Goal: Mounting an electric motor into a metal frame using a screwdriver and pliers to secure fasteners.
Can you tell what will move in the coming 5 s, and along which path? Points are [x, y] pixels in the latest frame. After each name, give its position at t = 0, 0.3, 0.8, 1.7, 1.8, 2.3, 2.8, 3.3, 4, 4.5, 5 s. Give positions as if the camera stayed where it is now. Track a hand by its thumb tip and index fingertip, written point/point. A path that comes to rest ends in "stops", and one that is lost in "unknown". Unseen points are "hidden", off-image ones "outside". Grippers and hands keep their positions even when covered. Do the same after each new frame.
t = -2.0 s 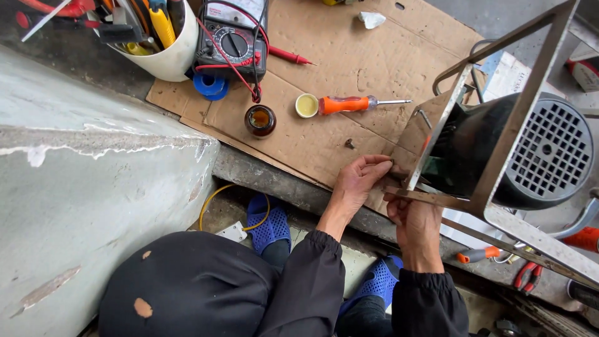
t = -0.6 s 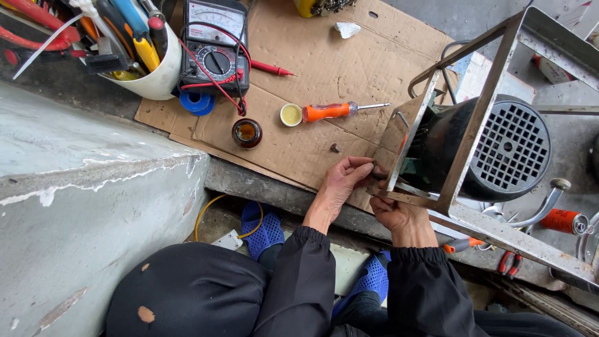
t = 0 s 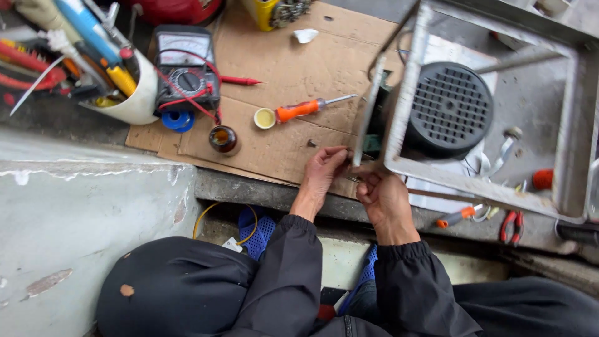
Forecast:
left hand: [345, 153]/[344, 148] [337, 150]/[342, 143] [336, 171]/[331, 138] [326, 175]/[334, 142] [321, 170]/[330, 140] [326, 158]/[330, 152] [325, 153]/[325, 142] [325, 167]/[322, 149] [306, 162]/[303, 149] [332, 155]/[331, 146] [339, 151]/[341, 144]
right hand: [375, 173]/[369, 164] [391, 182]/[379, 172] [394, 199]/[386, 185] [393, 204]/[384, 190] [388, 205]/[379, 191] [392, 207]/[388, 194] [503, 173]/[508, 166] [507, 146]/[511, 148] [507, 144]/[501, 146] [446, 212]/[445, 201] [388, 209]/[381, 201]

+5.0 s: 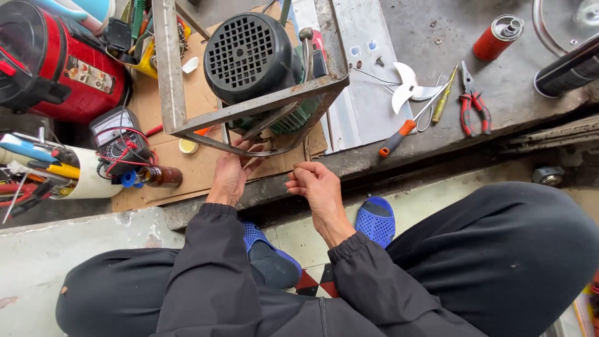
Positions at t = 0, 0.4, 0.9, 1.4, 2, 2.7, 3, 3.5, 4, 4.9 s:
left hand: [246, 143]/[248, 137] [245, 137]/[248, 136] [255, 138]/[259, 136] [258, 137]/[265, 139] [265, 139]/[269, 140] [271, 138]/[285, 144] [270, 137]/[287, 144] [269, 136]/[285, 143] [271, 136]/[281, 144] [273, 137]/[275, 146]
right hand: [296, 170]/[295, 166] [277, 166]/[274, 161] [286, 160]/[286, 160] [280, 141]/[277, 144] [282, 144]/[277, 144] [290, 142]/[284, 142] [301, 143]/[296, 145] [302, 140]/[297, 144] [289, 145]/[283, 145] [296, 144]/[287, 145]

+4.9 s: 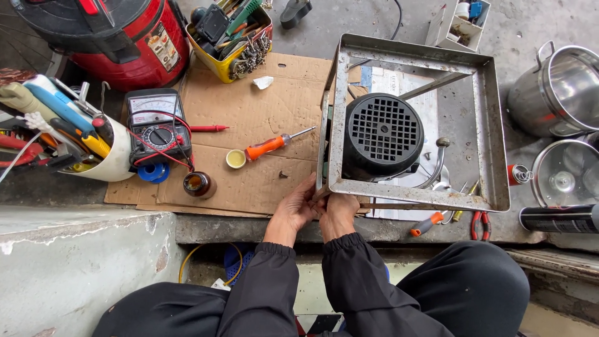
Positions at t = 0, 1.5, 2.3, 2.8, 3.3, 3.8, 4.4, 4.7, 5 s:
right hand: [336, 189]/[329, 188] [337, 184]/[331, 185] [336, 184]/[324, 185] [331, 186]/[319, 190] [341, 184]/[329, 188] [334, 186]/[322, 187] [331, 193]/[320, 189] [332, 189]/[322, 186] [330, 189]/[318, 183]

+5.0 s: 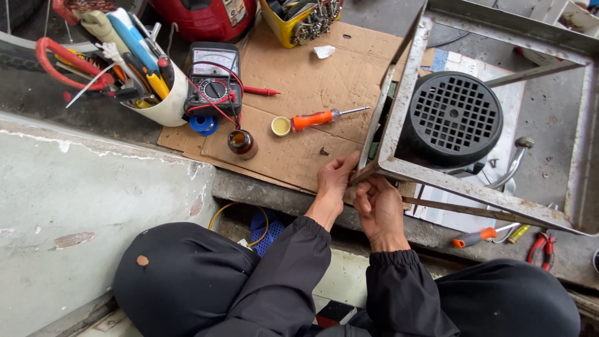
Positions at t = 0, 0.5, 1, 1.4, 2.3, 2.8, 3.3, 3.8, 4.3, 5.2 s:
left hand: [357, 156]/[355, 161] [355, 160]/[355, 163] [356, 164]/[352, 165] [355, 161]/[346, 160] [364, 160]/[352, 161] [367, 163]/[360, 165] [360, 162]/[354, 165] [356, 165]/[354, 162] [339, 141]/[345, 142] [293, 140]/[293, 128]

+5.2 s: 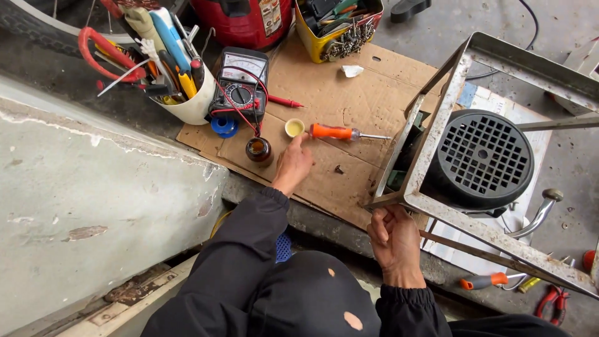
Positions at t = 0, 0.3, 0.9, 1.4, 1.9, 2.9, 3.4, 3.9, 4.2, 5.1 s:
orange-handled screwdriver with clear collar: [344, 134] [349, 130] [327, 124] [277, 192] [272, 174] [322, 154] stops
left hand: [308, 152]/[308, 140] [327, 121]/[314, 134] [325, 120]/[310, 117] [271, 166]/[270, 165] [259, 158]/[263, 157] [316, 136]/[314, 144] [316, 138]/[314, 145] [319, 136]/[306, 139] [319, 135]/[304, 138] [295, 131]/[299, 132]

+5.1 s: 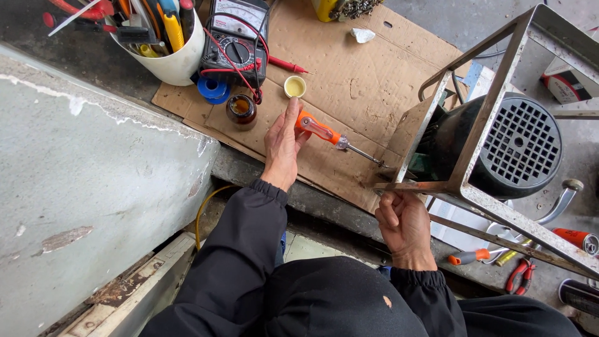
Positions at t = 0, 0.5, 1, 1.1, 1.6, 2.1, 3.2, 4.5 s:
left hand: [298, 106]/[299, 105] [300, 105]/[297, 102] [298, 106]/[294, 99] [298, 108]/[296, 98] [302, 108]/[301, 99] [301, 104]/[301, 102] [301, 139]/[309, 120] [313, 142]/[317, 134]

